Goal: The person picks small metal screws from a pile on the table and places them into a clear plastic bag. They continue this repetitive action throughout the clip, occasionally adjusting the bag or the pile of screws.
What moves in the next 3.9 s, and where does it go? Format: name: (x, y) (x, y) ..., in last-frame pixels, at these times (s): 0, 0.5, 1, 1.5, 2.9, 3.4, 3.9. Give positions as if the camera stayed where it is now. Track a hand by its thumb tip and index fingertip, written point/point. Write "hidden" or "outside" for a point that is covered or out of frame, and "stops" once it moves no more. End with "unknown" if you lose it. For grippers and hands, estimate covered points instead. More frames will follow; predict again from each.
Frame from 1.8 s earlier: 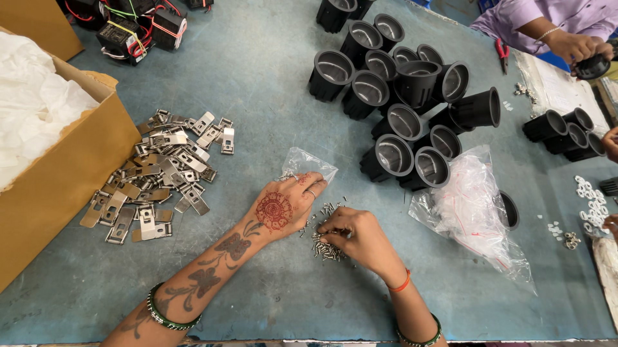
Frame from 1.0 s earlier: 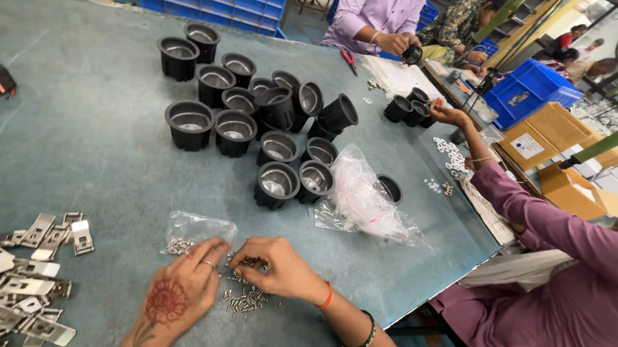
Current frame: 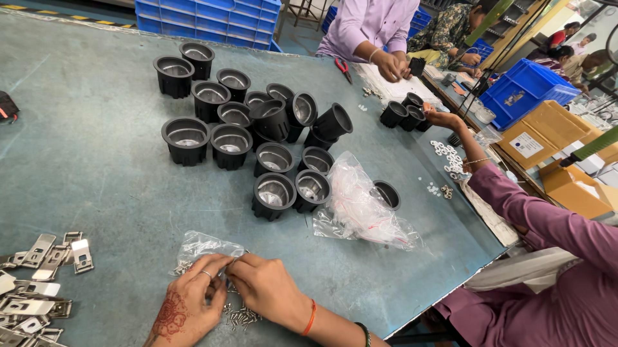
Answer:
small clear zip bag of screws: (208, 249) (202, 245) (198, 243) (193, 247) (160, 225) (166, 228) (156, 237)
left hand: (223, 286)/(230, 255) (217, 280)/(227, 253) (217, 278)/(228, 251) (211, 281)/(220, 256) (172, 268)/(186, 231) (182, 271)/(195, 236) (168, 286)/(184, 253)
right hand: (232, 281)/(229, 273) (236, 275)/(229, 265) (234, 273)/(229, 263) (225, 278)/(222, 272) (235, 303)/(232, 299) (233, 302)/(230, 297) (231, 310)/(223, 304)

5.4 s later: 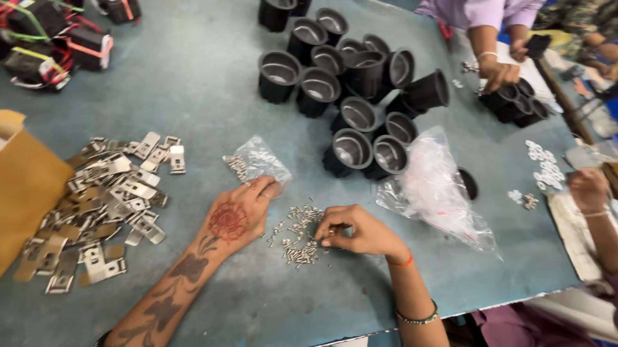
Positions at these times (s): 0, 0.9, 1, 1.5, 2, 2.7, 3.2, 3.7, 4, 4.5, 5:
small clear zip bag of screws: (257, 164) (259, 154) (259, 153) (258, 151) (256, 151) (258, 150) (257, 150) (252, 150) (225, 159) (161, 194) (79, 252)
left hand: (259, 207)/(275, 186) (263, 196)/(280, 173) (263, 196)/(280, 172) (263, 196)/(281, 169) (261, 196)/(280, 168) (263, 193)/(283, 165) (263, 196)/(282, 166) (257, 195)/(278, 166) (234, 210)/(256, 176) (175, 244)/(191, 224) (97, 303)/(119, 267)
right hand: (322, 249)/(317, 241) (314, 240)/(316, 235) (315, 236)/(317, 232) (311, 233)/(312, 227) (314, 244)/(311, 239) (308, 245)/(310, 238) (306, 243)/(308, 237) (325, 208)/(324, 203) (297, 216)/(295, 209) (245, 274)/(241, 262) (209, 327)/(210, 317)

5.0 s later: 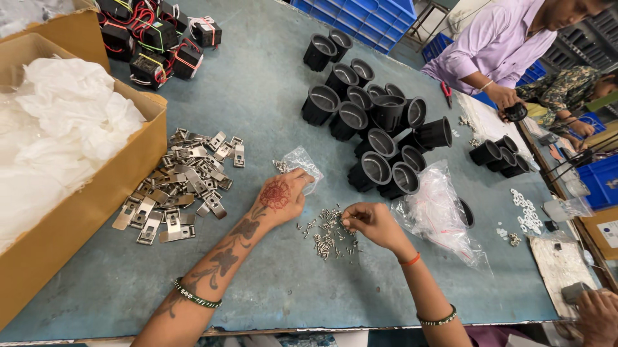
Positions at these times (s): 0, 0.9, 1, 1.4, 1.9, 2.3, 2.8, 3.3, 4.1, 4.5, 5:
small clear zip bag of screws: (298, 167) (284, 168) (285, 167) (288, 165) (317, 146) (344, 137) (350, 137) stops
left hand: (303, 193)/(314, 178) (289, 196)/(302, 178) (291, 195)/(301, 178) (292, 192)/(304, 174) (319, 173)/(330, 157) (345, 166)/(357, 151) (350, 167)/(363, 152) (348, 165)/(361, 149) stops
right hand: (346, 222)/(343, 219) (313, 200)/(309, 192) (308, 193)/(302, 184) (320, 195)/(314, 190) (350, 226)/(345, 222) (375, 199)/(369, 195) (385, 193)/(384, 188) (376, 191)/(371, 187) (371, 188)/(370, 185) (373, 190)/(372, 187) (391, 174)/(386, 171)

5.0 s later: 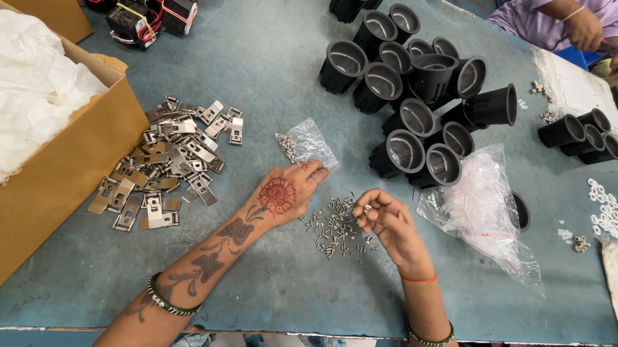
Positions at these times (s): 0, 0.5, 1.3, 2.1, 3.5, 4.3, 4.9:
small clear zip bag of screws: (307, 145) (307, 143) (309, 143) (306, 142) (305, 141) (260, 156) (291, 147)
left hand: (304, 190)/(331, 164) (305, 187)/(332, 162) (306, 187)/(331, 163) (304, 187)/(327, 164) (303, 185)/(330, 162) (266, 195)/(283, 175) (292, 186)/(308, 166)
right hand: (363, 217)/(358, 212) (338, 240)/(338, 232) (350, 236)/(350, 231) (334, 252)/(329, 246) (348, 240)/(344, 233) (286, 195)/(282, 189) (317, 252)/(313, 244)

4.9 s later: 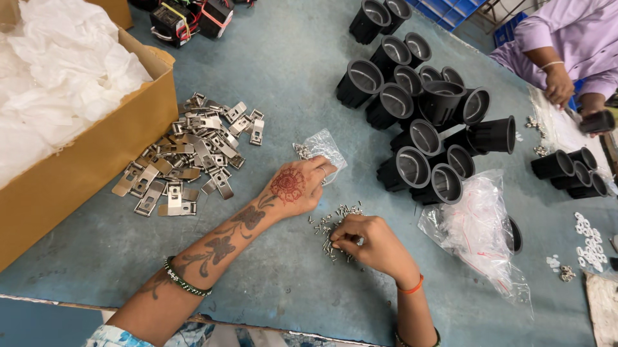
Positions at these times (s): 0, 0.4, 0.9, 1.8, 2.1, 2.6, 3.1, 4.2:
small clear zip bag of screws: (321, 151) (330, 151) (330, 153) (328, 153) (329, 152) (328, 151) (323, 151) (322, 173)
left hand: (318, 186)/(334, 170) (327, 186)/(342, 171) (327, 188)/(341, 172) (324, 188)/(338, 173) (325, 186)/(340, 172) (324, 186)/(339, 172) (320, 188)/(336, 173) (320, 211)/(338, 199)
right hand: (337, 246)/(334, 239) (355, 242)/(353, 235) (346, 251)/(340, 247) (347, 251)/(346, 247) (347, 248)/(343, 244) (345, 250)/(341, 245) (340, 252)/(336, 248) (341, 216)/(339, 207)

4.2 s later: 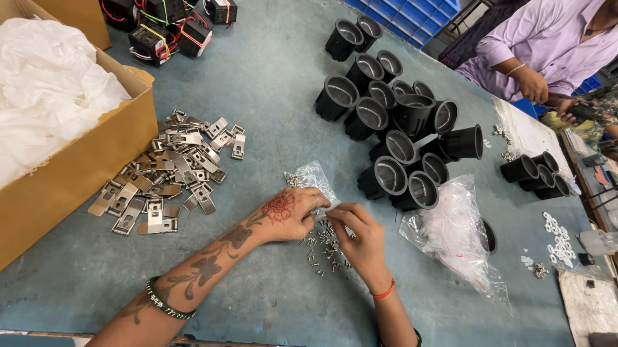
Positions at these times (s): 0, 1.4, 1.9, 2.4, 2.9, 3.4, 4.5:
small clear zip bag of screws: (311, 180) (317, 177) (315, 179) (316, 176) (317, 181) (320, 179) (343, 198)
left hand: (310, 217)/(327, 205) (318, 217)/(332, 204) (315, 218)/(330, 205) (313, 212)/(331, 199) (316, 215)/(335, 202) (318, 215)/(337, 201) (337, 194)/(342, 187)
right hand: (331, 220)/(329, 212) (334, 255)/(331, 251) (330, 271)/(327, 265) (340, 250)/(336, 243) (345, 218)/(346, 210) (335, 218)/(336, 211) (361, 207)/(362, 205)

